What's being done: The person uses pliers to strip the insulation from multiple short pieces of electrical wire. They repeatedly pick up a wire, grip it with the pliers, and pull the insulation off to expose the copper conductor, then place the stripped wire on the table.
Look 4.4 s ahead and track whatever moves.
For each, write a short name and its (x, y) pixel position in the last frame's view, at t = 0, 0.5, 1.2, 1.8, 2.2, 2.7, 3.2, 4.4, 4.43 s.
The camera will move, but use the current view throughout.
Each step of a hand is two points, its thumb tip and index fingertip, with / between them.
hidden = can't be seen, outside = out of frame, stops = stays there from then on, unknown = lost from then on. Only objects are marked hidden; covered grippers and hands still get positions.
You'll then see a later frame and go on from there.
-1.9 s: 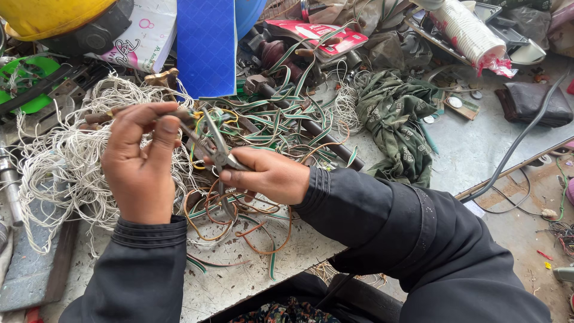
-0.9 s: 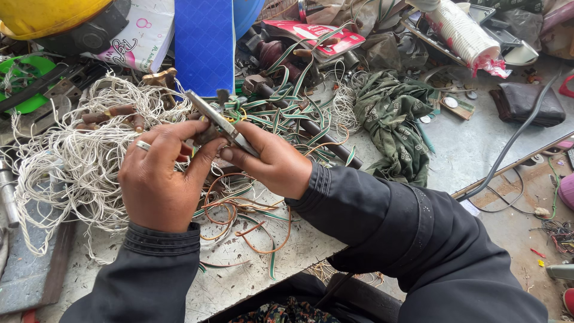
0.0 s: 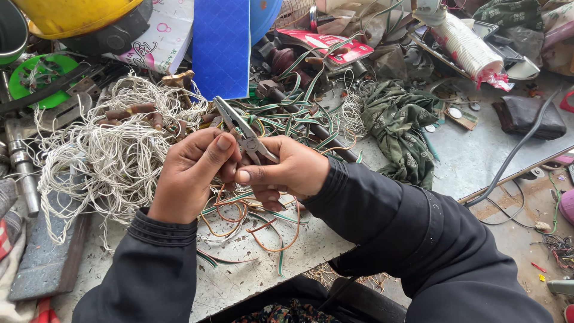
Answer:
metal long-nose pliers: (249, 142) (274, 100) (302, 67) (344, 80) (374, 40) (330, 65) (276, 92) (332, 36) (323, 37)
short green wire with brown cap: (233, 137) (194, 110) hidden hidden hidden hidden hidden hidden hidden
green-white wire with brown cap: hidden hidden hidden hidden hidden hidden (265, 111) (299, 66) (291, 70)
left hand: (225, 138)/(236, 159) (193, 122)/(196, 114) (190, 120)/(173, 93) (262, 156)/(264, 135) (269, 161)/(271, 129) (200, 119)/(197, 100) (242, 145)/(233, 108) (254, 147)/(244, 133) (257, 149)/(246, 132)
right hand: (247, 174)/(241, 175) (263, 123)/(246, 112) (304, 69)/(283, 115) (357, 51)/(346, 84) (371, 47)/(357, 51) (320, 84)/(311, 68) (286, 125)/(267, 108) (340, 74)/(312, 57) (333, 79)/(305, 63)

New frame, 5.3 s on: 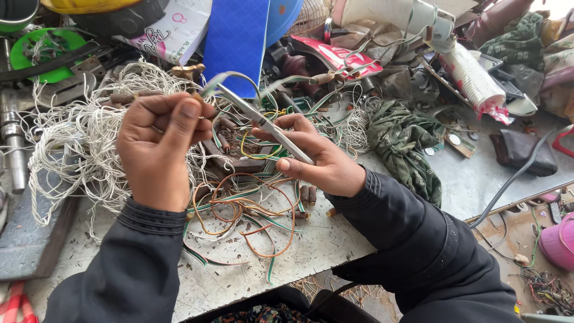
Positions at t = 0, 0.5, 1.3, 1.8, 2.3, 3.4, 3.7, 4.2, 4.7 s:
metal long-nose pliers: (266, 124) (264, 126) (268, 133) (265, 130) (268, 133) (278, 141) (258, 158) (263, 156) (265, 144)
green-white wire with brown cap: (198, 100) (230, 117) (237, 131) (242, 134) (254, 141) (215, 111) (223, 117) (227, 120) (244, 138)
left hand: (189, 104)/(185, 102) (234, 130)/(225, 116) (245, 140)/(235, 129) (252, 144)/(240, 132) (262, 153)/(249, 136) (212, 123)/(213, 114) (222, 129)/(219, 114) (222, 130)/(219, 115) (242, 149)/(240, 131)
right hand: (278, 169)/(257, 136) (280, 176)/(256, 140) (275, 178)/(265, 162) (276, 180)/(275, 120) (275, 159)/(272, 135) (286, 153)/(255, 144) (268, 175)/(240, 162) (272, 174)/(245, 154) (270, 181)/(257, 144)

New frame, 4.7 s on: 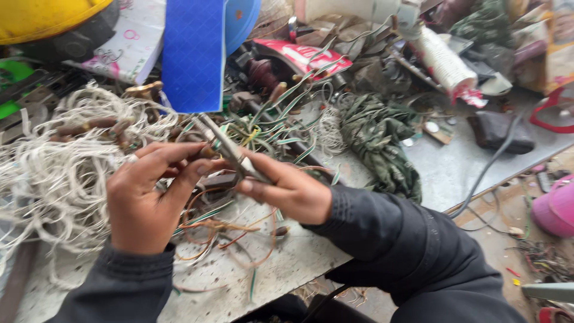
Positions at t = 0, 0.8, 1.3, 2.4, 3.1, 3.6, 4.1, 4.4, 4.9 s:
metal long-nose pliers: (233, 153) (239, 156) (250, 151) (249, 165) (321, 67) (295, 82) (279, 108) (255, 159) (313, 114)
green-white wire with brown cap: (207, 151) (218, 158) (227, 155) (230, 171) (157, 156) hidden hidden hidden hidden
green-white wire with brown cap: hidden hidden hidden hidden hidden (277, 88) (248, 110) (216, 146) (145, 138)
left hand: (204, 164)/(199, 146) (216, 171)/(208, 156) (224, 170)/(208, 160) (235, 182)/(234, 170) (122, 129)/(56, 104) (160, 140)/(90, 99) (235, 170)/(209, 119) (224, 163)/(220, 122) (167, 136)/(144, 125)
right hand: (242, 191)/(226, 153) (242, 187)/(230, 145) (241, 184)/(255, 165) (243, 196)/(257, 175) (315, 78)/(302, 52) (287, 106)/(280, 81) (278, 145)/(260, 113) (261, 188)/(243, 170) (300, 136)/(291, 108)

